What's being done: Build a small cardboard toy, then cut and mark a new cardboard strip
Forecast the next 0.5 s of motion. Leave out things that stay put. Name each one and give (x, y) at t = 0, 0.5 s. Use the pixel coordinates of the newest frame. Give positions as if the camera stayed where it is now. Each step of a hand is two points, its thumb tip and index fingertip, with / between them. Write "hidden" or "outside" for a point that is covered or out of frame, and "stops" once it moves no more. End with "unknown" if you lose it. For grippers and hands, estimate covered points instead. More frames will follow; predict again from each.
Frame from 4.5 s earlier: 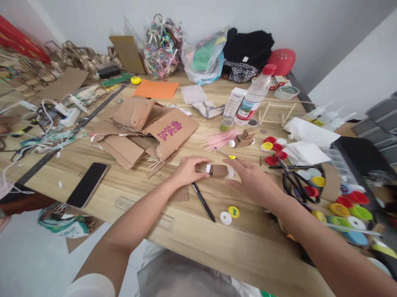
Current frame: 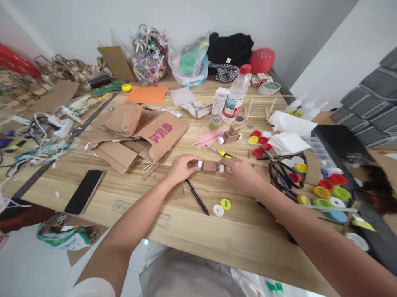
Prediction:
left hand: (197, 170)/(202, 162) (197, 170)/(199, 153)
right hand: (221, 171)/(214, 166) (217, 174)/(210, 157)

